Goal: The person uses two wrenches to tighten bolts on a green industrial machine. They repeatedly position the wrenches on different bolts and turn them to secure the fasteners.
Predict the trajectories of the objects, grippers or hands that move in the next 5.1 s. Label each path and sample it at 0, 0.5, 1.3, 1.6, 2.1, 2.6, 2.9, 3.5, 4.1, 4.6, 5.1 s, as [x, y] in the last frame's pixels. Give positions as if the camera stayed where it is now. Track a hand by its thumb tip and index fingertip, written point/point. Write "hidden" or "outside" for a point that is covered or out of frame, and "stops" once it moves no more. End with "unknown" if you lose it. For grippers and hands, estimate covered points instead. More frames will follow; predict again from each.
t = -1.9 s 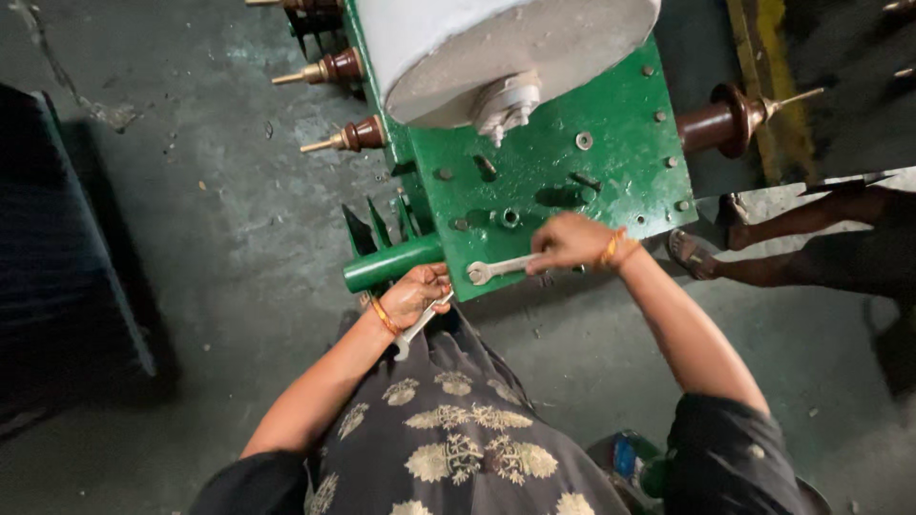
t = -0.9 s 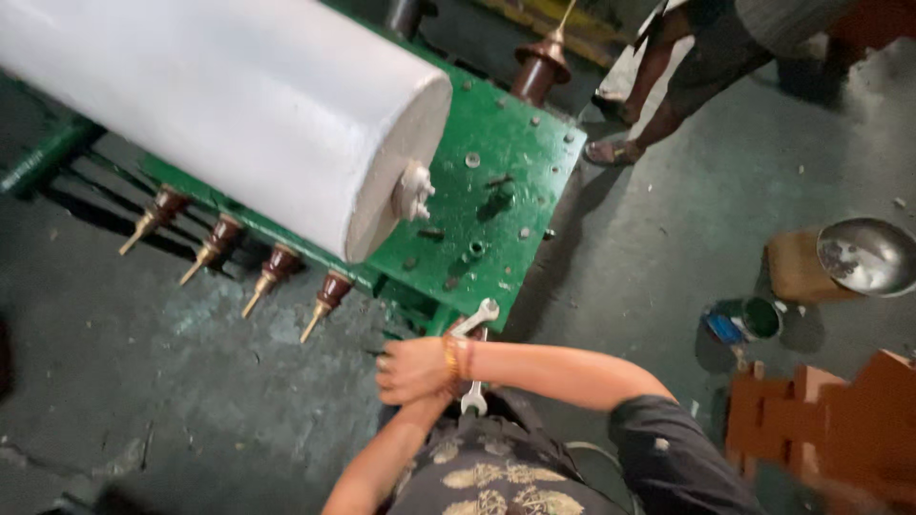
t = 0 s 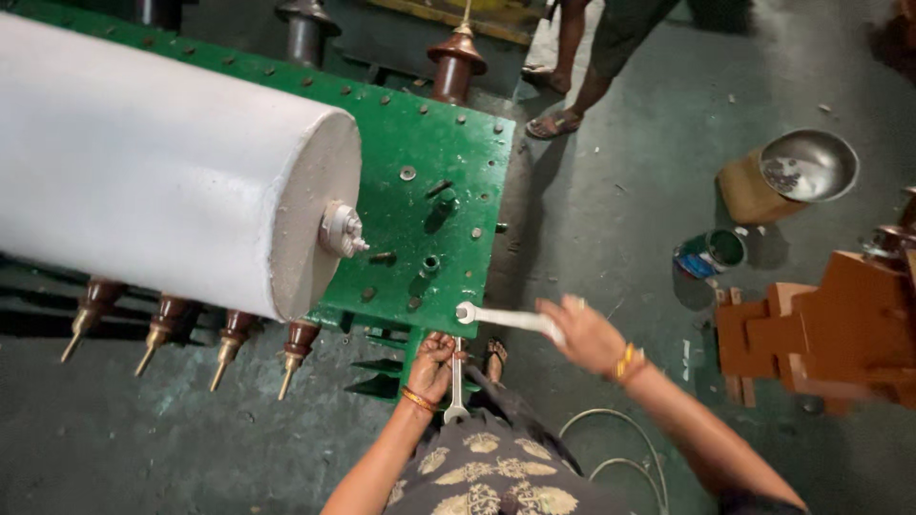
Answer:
long silver open-ended wrench: [512, 319] [507, 328] [499, 342] [455, 357] [453, 271] [484, 363] [492, 341] [507, 298] [495, 288] [486, 280] [442, 360]
left hand: [454, 341]/[441, 333] [435, 336]/[439, 327] [454, 342]/[441, 335] [459, 335]/[448, 327] [452, 344]/[447, 329] [458, 337]/[445, 330] [456, 336]/[442, 331] [451, 337]/[434, 332] [453, 336]/[439, 332] [449, 342]/[434, 336] [441, 346]/[429, 340]
right hand: [542, 340]/[534, 309] [358, 365]/[344, 366] [529, 379]/[520, 363] [440, 432]/[430, 428] [434, 241]/[435, 235] [511, 406]/[499, 400] [390, 365]/[363, 367] [523, 303]/[538, 279] [372, 378]/[358, 378] [495, 265]/[506, 246] [420, 416]/[414, 412]

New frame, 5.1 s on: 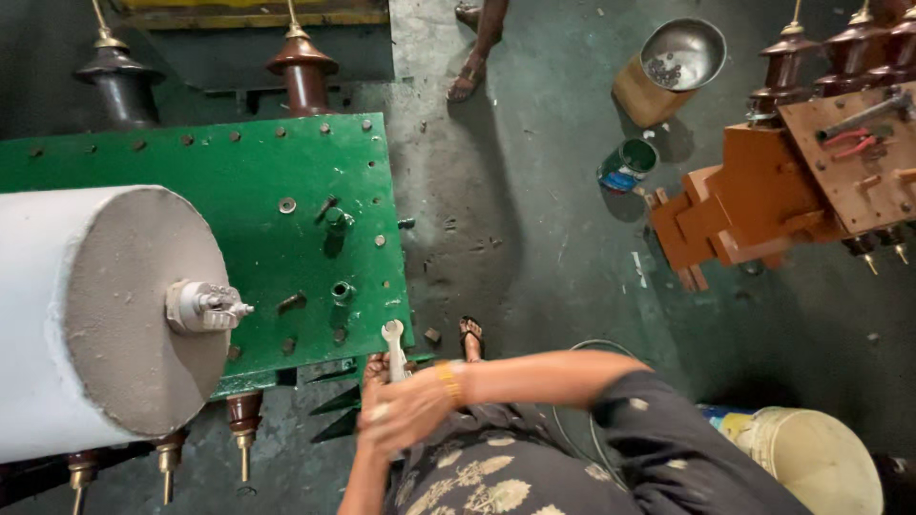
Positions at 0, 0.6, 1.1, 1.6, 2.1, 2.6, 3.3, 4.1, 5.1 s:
long silver open-ended wrench: [398, 372] [406, 284] [397, 378] [367, 281] [434, 360] [364, 327] [422, 259] [397, 284] [441, 293]
silver double open-ended wrench: [414, 386] [409, 394] [415, 386] [422, 378] [428, 379] [429, 376] [429, 392] hidden [430, 409]
left hand: [398, 355]/[384, 355] [392, 364]/[378, 364] [394, 352]/[386, 349] [405, 345]/[390, 342] [410, 345]/[399, 342] [413, 348]/[404, 341] [415, 339]/[404, 331] [394, 328]/[391, 337] [377, 325]/[399, 323]
right hand: [395, 435]/[387, 434] [395, 257]/[416, 242] [405, 432]/[391, 431] [327, 269]/[333, 251] [475, 390]/[464, 388] [298, 358]/[289, 344] [399, 203]/[424, 206] [370, 234]/[389, 239] [445, 295]/[471, 284]

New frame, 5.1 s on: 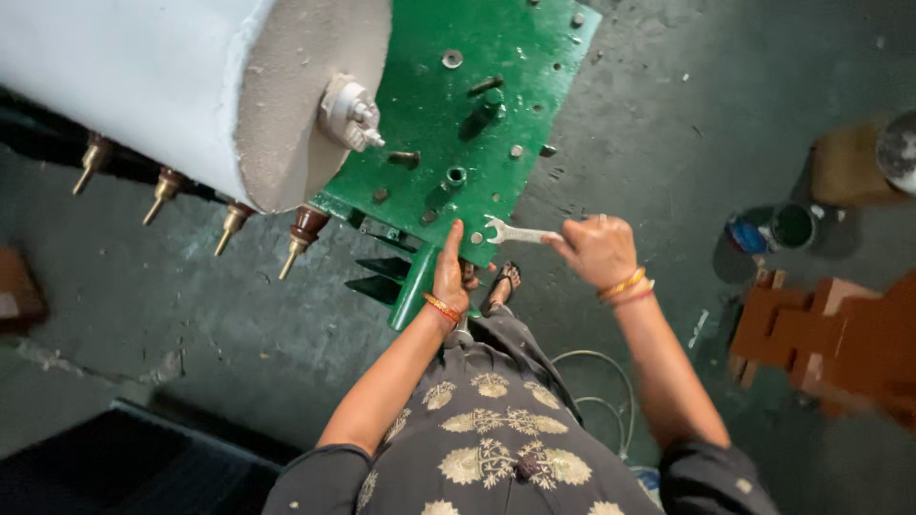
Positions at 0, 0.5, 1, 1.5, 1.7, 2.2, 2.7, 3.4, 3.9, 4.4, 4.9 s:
long silver open-ended wrench: [538, 236] [519, 224] [505, 271] [538, 221] [534, 220] [522, 257] [538, 208] [532, 246] [533, 209] [525, 209] [548, 223]
left hand: [462, 226]/[481, 237] [485, 236]/[479, 228] [486, 221]/[487, 223] [494, 229]/[492, 226] [497, 222]/[492, 220] [502, 218]/[501, 212] [510, 224]/[496, 213] [510, 213]/[508, 209] [507, 226]/[501, 219] [491, 210]/[485, 208] [498, 229]/[491, 223]
right hand: [541, 241]/[571, 246] [526, 224]/[557, 212] [504, 284]/[528, 297] [544, 227]/[577, 221] [539, 226]/[568, 218] [526, 271]/[543, 284] [541, 217]/[570, 205] [538, 258]/[557, 272] [535, 213]/[565, 200] [518, 219]/[550, 207] [541, 228]/[572, 237]

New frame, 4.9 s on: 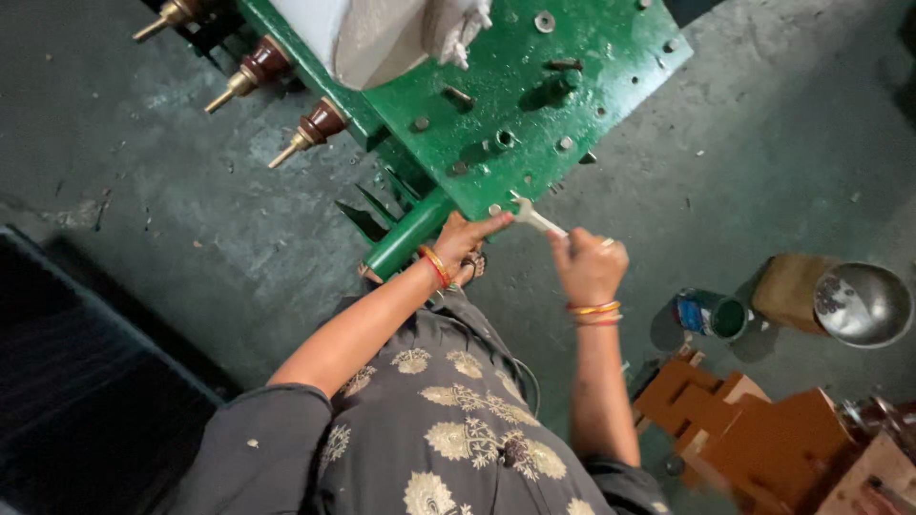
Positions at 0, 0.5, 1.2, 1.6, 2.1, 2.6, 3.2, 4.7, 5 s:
long silver open-ended wrench: [554, 230] [530, 217] [514, 242] [543, 230] [530, 222] [524, 220] [544, 222] [696, 221] [515, 226]
silver double open-ended wrench: hidden hidden hidden hidden hidden hidden hidden [392, 280] [392, 262]
left hand: [506, 215]/[500, 208] [499, 218]/[492, 211] [487, 196]/[486, 191] [479, 227]/[478, 236] [484, 226]/[478, 219] [487, 197]/[484, 193] [497, 244]/[491, 227] [422, 250]/[435, 249] [418, 222]/[431, 215]
right hand: [545, 232]/[569, 253] [530, 222]/[561, 222] [514, 260]/[535, 279] [542, 238]/[582, 240] [527, 231]/[562, 222] [536, 224]/[555, 247] [546, 234]/[584, 227] [586, 235]/[612, 254] [514, 246]/[520, 262]

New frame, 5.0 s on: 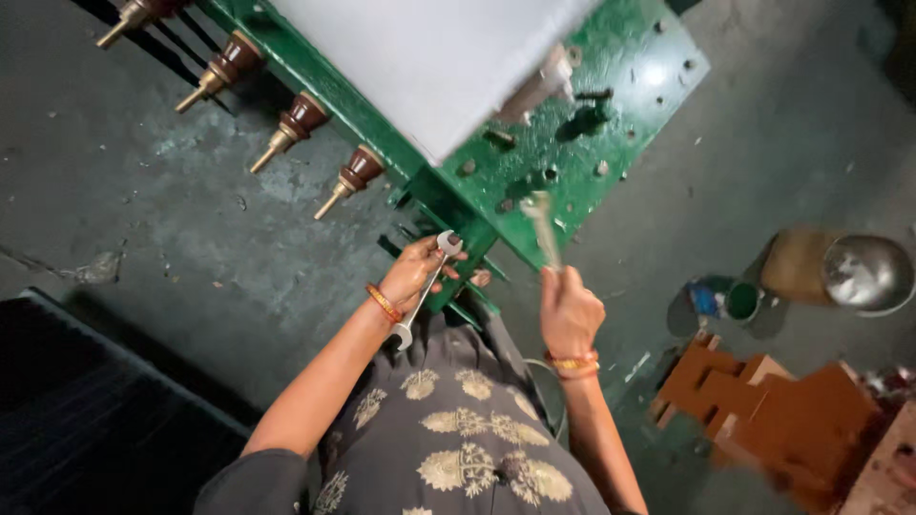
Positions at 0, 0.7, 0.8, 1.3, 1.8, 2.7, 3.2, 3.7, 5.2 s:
long silver open-ended wrench: [548, 246] [547, 203] [543, 196] [547, 227] [481, 279] [566, 226] [486, 286] hidden [551, 235]
silver double open-ended wrench: [425, 289] [438, 262] [439, 262] [444, 268] [453, 278] [454, 274] [449, 278] [451, 273] [456, 273]
left hand: [447, 248]/[458, 238] [458, 230]/[458, 217] [458, 230]/[456, 218] [469, 238]/[474, 220] [480, 219]/[498, 222] [480, 232]/[481, 231] [461, 214]/[484, 223] [458, 213]/[476, 222] [492, 218]/[502, 234]
right hand: [550, 266]/[556, 280] [557, 210]/[584, 206] [550, 203]/[577, 195] [554, 231]/[579, 235] [447, 326]/[447, 298] [604, 198]/[622, 221] [452, 320]/[465, 311] [433, 140]/[441, 133] [565, 255]/[567, 244]

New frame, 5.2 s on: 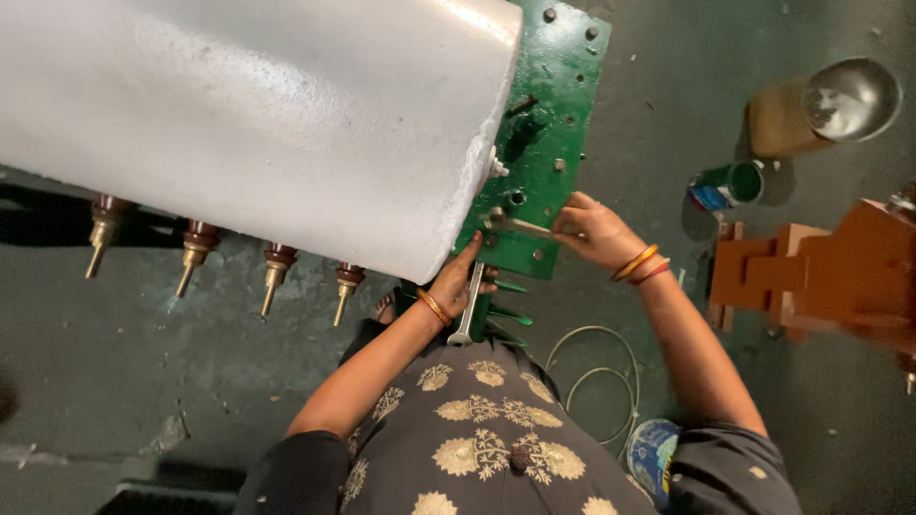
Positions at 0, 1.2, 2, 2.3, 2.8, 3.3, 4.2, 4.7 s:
long silver open-ended wrench: [537, 229] [535, 206] [534, 233] [495, 283] [555, 253] [518, 219] [500, 282] [528, 229]
silver double open-ended wrench: [469, 300] [466, 310] [470, 321] [475, 313] [473, 301] [462, 304] [461, 310] [453, 314]
left hand: [477, 238]/[493, 245] [489, 256]/[482, 255] [494, 241]/[489, 250] [488, 233]/[494, 247] [471, 251]/[473, 248] [466, 275]/[462, 273] [464, 268]/[487, 258] [456, 263]/[476, 253]
right hand: [558, 241]/[555, 230] [524, 218]/[529, 210] [520, 236]/[535, 225] [491, 305]/[511, 283] [564, 266]/[566, 252] [532, 218]/[531, 210] [506, 304]/[499, 303] [539, 231]/[545, 221]

